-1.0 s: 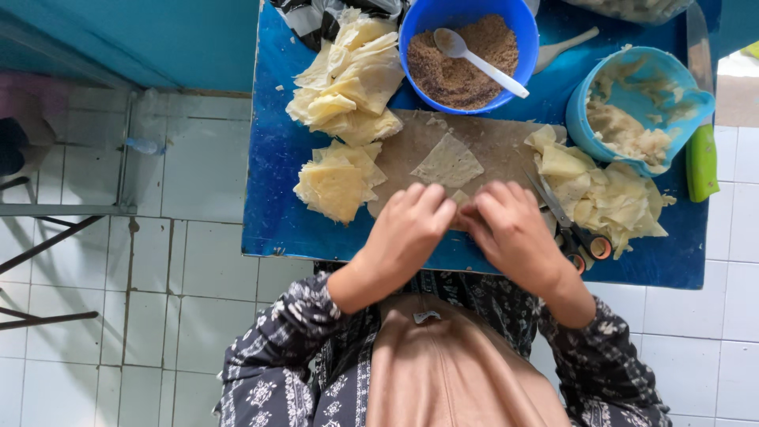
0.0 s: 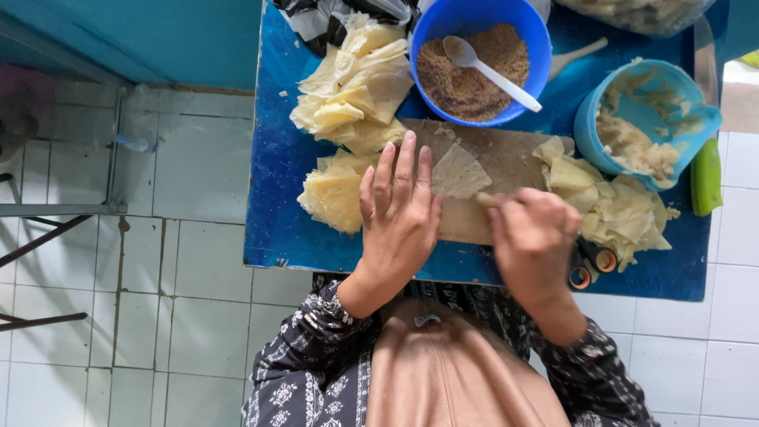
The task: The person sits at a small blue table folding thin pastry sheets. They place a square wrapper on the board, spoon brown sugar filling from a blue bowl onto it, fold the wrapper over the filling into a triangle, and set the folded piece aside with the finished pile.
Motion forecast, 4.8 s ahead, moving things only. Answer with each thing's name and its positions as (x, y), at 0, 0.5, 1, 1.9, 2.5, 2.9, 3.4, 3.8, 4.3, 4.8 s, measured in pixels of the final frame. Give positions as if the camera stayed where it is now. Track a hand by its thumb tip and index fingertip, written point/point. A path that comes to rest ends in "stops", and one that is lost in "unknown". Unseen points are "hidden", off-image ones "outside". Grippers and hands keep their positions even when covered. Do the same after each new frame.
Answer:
white plastic spoon: (487, 71) (487, 71) (487, 71) (490, 23) (539, 156) (472, 206) (497, 68) stops
small rolled pastry: (490, 200) (545, 147) hidden hidden hidden hidden hidden hidden hidden hidden
left hand: (439, 195)/(423, 150) (440, 185)/(432, 157) (445, 182)/(437, 157) (443, 180)/(445, 149) (441, 175)/(436, 144) (441, 175)/(436, 144) (450, 176)/(446, 163) (452, 181)/(443, 170) (446, 183)/(452, 162) (450, 183)/(451, 176)
right hand: (491, 214)/(499, 201) (557, 162)/(561, 145) outside outside/(511, 5) (603, 146)/(583, 151) (480, 246)/(479, 235) (501, 87)/(535, 27) (475, 176)/(485, 174) (471, 182)/(471, 169) (469, 174)/(477, 171)

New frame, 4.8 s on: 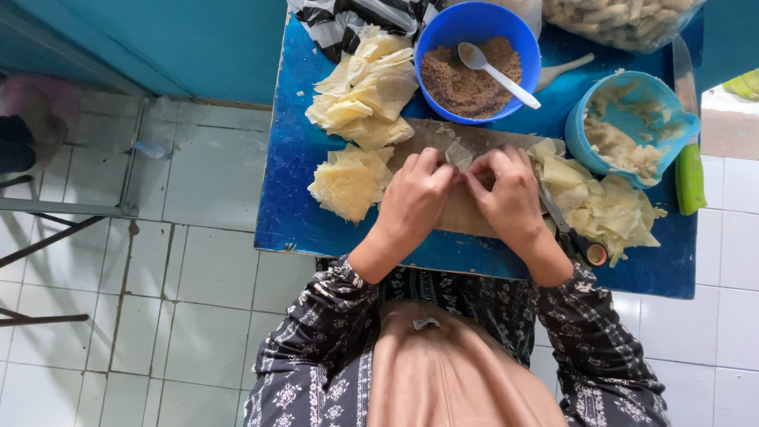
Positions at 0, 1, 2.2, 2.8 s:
thin pastry wrapper: (460, 159) (463, 157) (460, 144) (439, 170)
left hand: (451, 181)/(452, 175) (443, 163)/(442, 162) (443, 163)/(449, 153) (407, 192)/(410, 167)
right hand: (469, 175)/(476, 172) (466, 168)/(472, 162) (467, 156)/(465, 146) (445, 178)/(450, 171)

